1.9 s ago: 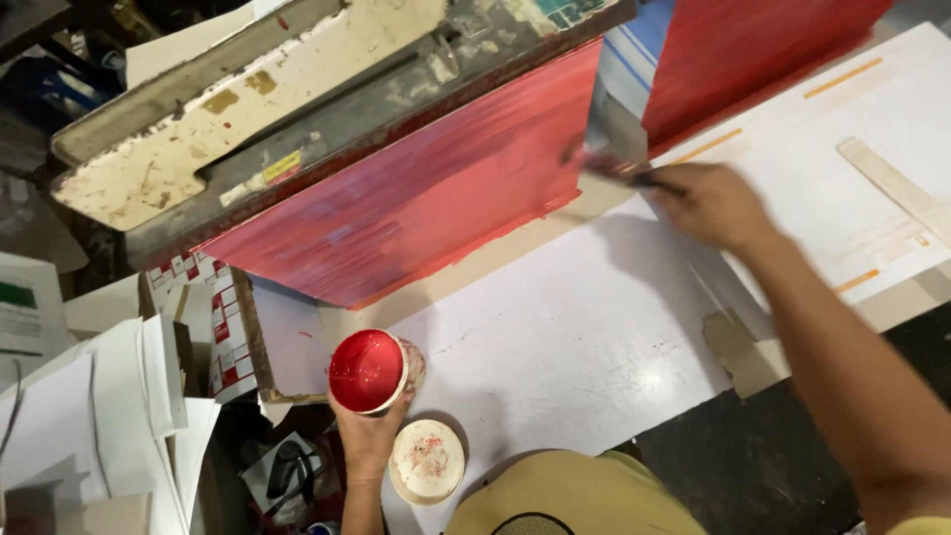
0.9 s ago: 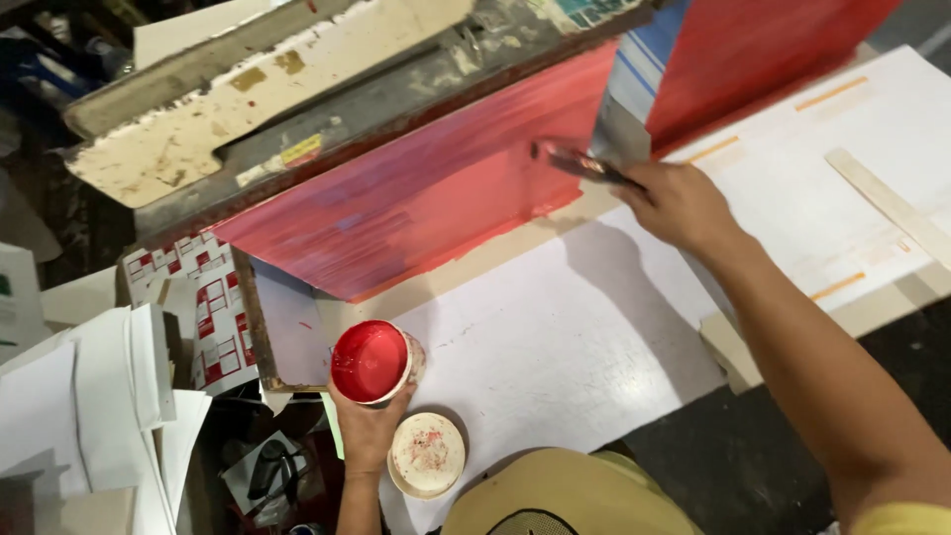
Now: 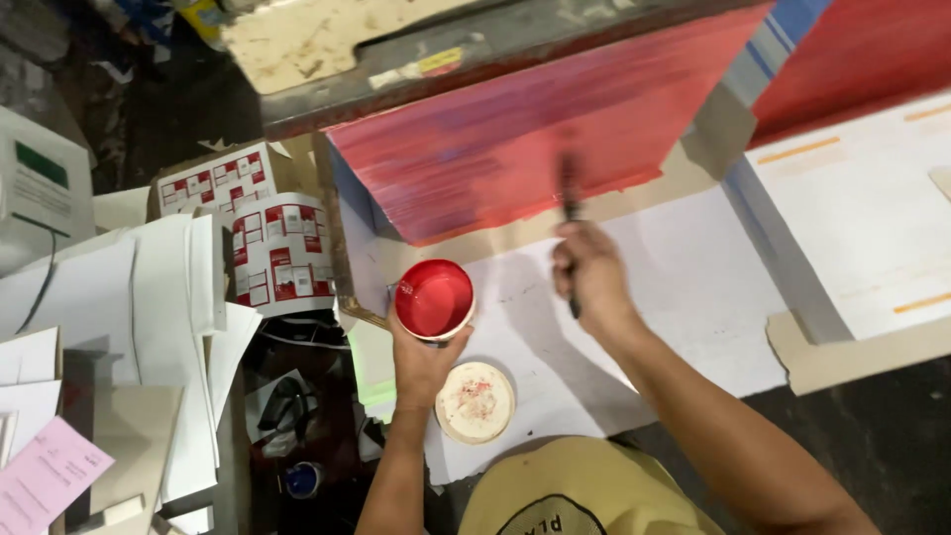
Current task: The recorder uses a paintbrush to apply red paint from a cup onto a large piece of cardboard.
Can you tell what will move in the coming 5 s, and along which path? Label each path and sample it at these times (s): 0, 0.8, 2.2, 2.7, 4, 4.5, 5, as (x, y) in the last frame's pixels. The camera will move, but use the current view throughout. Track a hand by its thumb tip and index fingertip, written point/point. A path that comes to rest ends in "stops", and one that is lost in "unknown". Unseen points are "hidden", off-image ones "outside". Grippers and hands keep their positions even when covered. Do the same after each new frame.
black-handled paintbrush: (569, 208) (513, 217) (688, 168) (629, 162) (499, 258) (428, 294) (508, 281)
right hand: (549, 235)/(541, 234) (536, 249)/(531, 241) (682, 193)/(668, 202) (646, 190)/(635, 197) (542, 250)/(525, 239) (457, 275)/(453, 277) (532, 277)/(530, 284)

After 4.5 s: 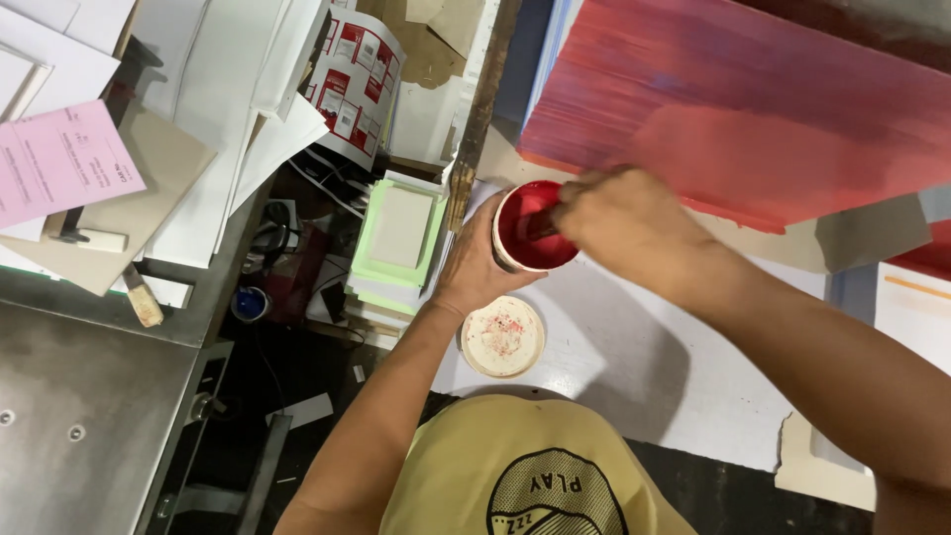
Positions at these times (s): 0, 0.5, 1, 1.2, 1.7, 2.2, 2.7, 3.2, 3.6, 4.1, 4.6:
black-handled paintbrush: (553, 223) (613, 255) (603, 277) (670, 271) (903, 225) outside outside outside outside (904, 197) (865, 187)
cup of red paint: (535, 227) (539, 234) (542, 229) (535, 233) (527, 229) (514, 234) (506, 233) (499, 230) stops
left hand: (544, 275)/(506, 188) (547, 284)/(511, 198) (552, 282)/(522, 200) (560, 283)/(534, 209) (543, 276)/(499, 199) (532, 278)/(492, 205) (523, 275)/(485, 204) (514, 274)/(486, 200) (509, 272)/(483, 198) (518, 273)/(494, 200) (516, 274)/(489, 202)
right hand: (597, 222)/(588, 221) (643, 266)/(630, 271) (622, 293)/(605, 304) (687, 304)/(663, 305) (897, 235)/(858, 240) outside/(942, 269) outside/(930, 247) outside outside (904, 244)/(906, 235) (868, 222)/(869, 217)

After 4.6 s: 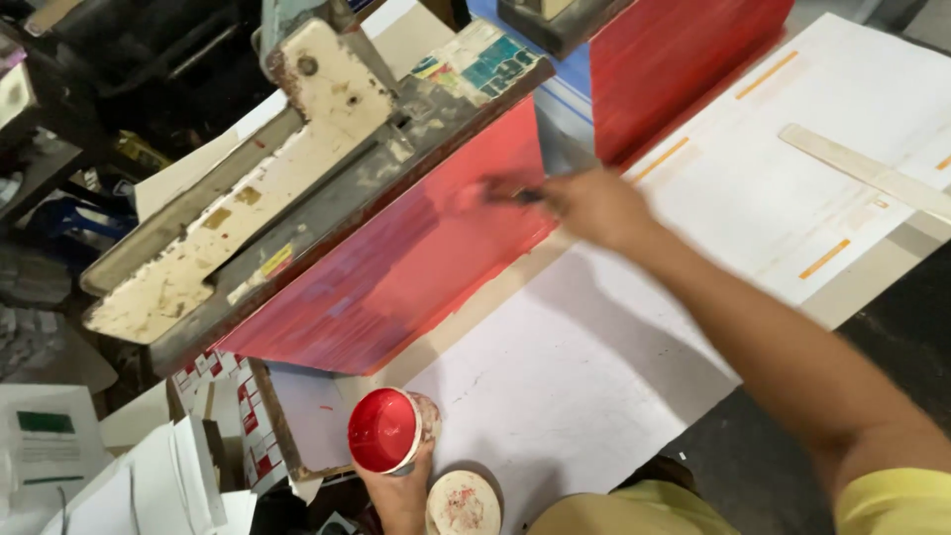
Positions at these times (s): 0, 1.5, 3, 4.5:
black-handled paintbrush: (526, 195) (577, 168) (544, 222) (440, 359)
cup of red paint: (391, 429) (391, 423) (384, 429) (342, 473)
left hand: (432, 441)/(368, 420) (437, 438)/(371, 417) (433, 435)/(366, 417) (443, 430)/(373, 395)
right hand: (551, 210)/(554, 200) (608, 179)/(599, 161) (572, 235)/(577, 245) (464, 346)/(461, 340)

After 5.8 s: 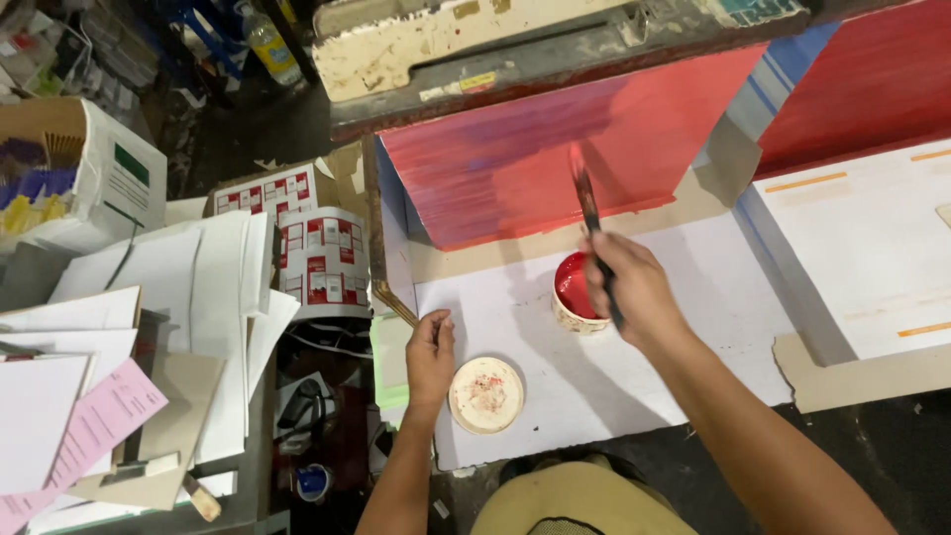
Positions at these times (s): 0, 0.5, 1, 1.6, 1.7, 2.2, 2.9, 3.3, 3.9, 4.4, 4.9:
black-handled paintbrush: (590, 215) (592, 171) (490, 182) (481, 180) (511, 175) (627, 168) (642, 164) (565, 195) (473, 229) (706, 167) (593, 151)
right hand: (597, 239)/(581, 256) (595, 186)/(588, 202) (509, 193)/(503, 211) (503, 187)/(497, 205) (530, 189)/(524, 203) (621, 171)/(610, 189) (637, 174)/(628, 195) (580, 210)/(570, 220) (495, 235)/(490, 248) (698, 182)/(692, 199) (612, 167)/(595, 182)

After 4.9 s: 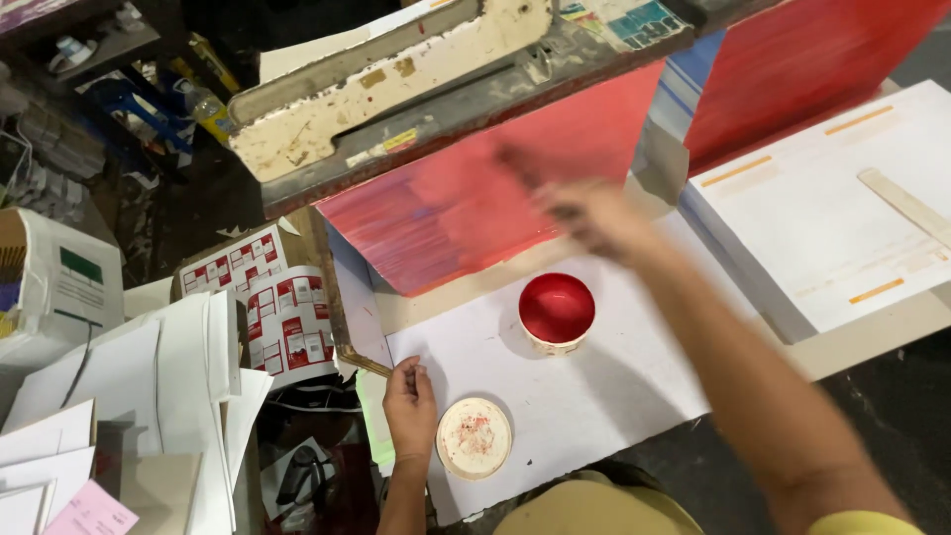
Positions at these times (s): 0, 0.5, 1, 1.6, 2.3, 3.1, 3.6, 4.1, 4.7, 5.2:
black-handled paintbrush: (535, 181) (597, 168) (590, 189) (575, 284) (610, 280) (614, 306) (433, 244) (358, 287) (385, 264) (374, 259)
right hand: (556, 193)/(544, 210) (591, 186)/(594, 204) (601, 204)/(598, 218) (616, 267)/(613, 264) (651, 281)/(653, 276) (632, 319)/(622, 335) (453, 258)/(455, 277) (366, 296)/(360, 309) (374, 282)/(366, 293) (367, 276)/(365, 288)

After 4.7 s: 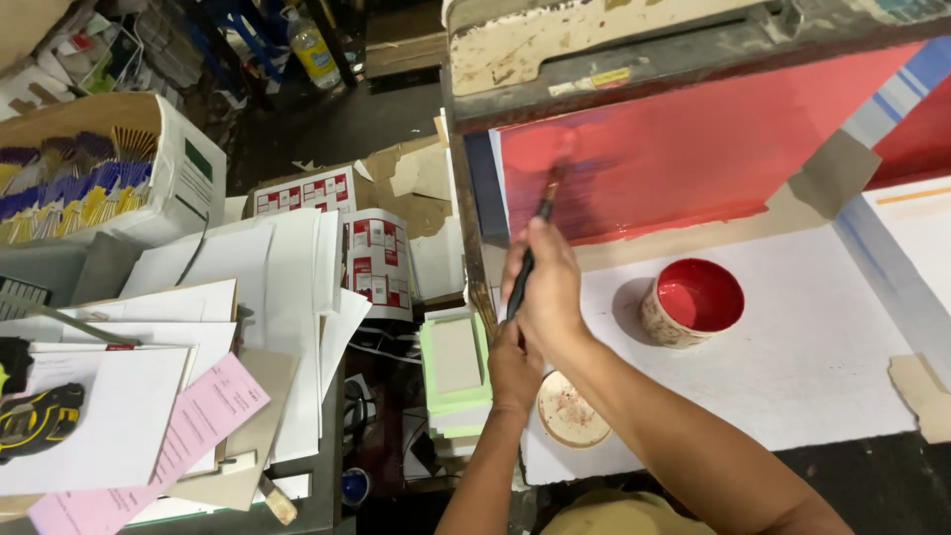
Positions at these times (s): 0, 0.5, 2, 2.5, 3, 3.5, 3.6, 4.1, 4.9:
black-handled paintbrush: (542, 211) (535, 203) (638, 190) (534, 204) (483, 226) (516, 235) (566, 228) (557, 230) (578, 222)
left hand: (533, 333)/(527, 312) (533, 334)/(529, 326) (528, 337)/(529, 325) (534, 338)/(532, 334) (549, 347)/(532, 322) (535, 340)/(530, 324) (537, 340)/(532, 326) (535, 340)/(531, 321) (526, 336)/(527, 327)
right hand: (526, 226)/(515, 236) (524, 218)/(517, 231) (616, 200)/(605, 221) (522, 215)/(520, 229) (481, 233)/(475, 253) (508, 250)/(501, 269) (549, 242)/(536, 260) (545, 243)/(530, 261) (579, 238)/(572, 254)

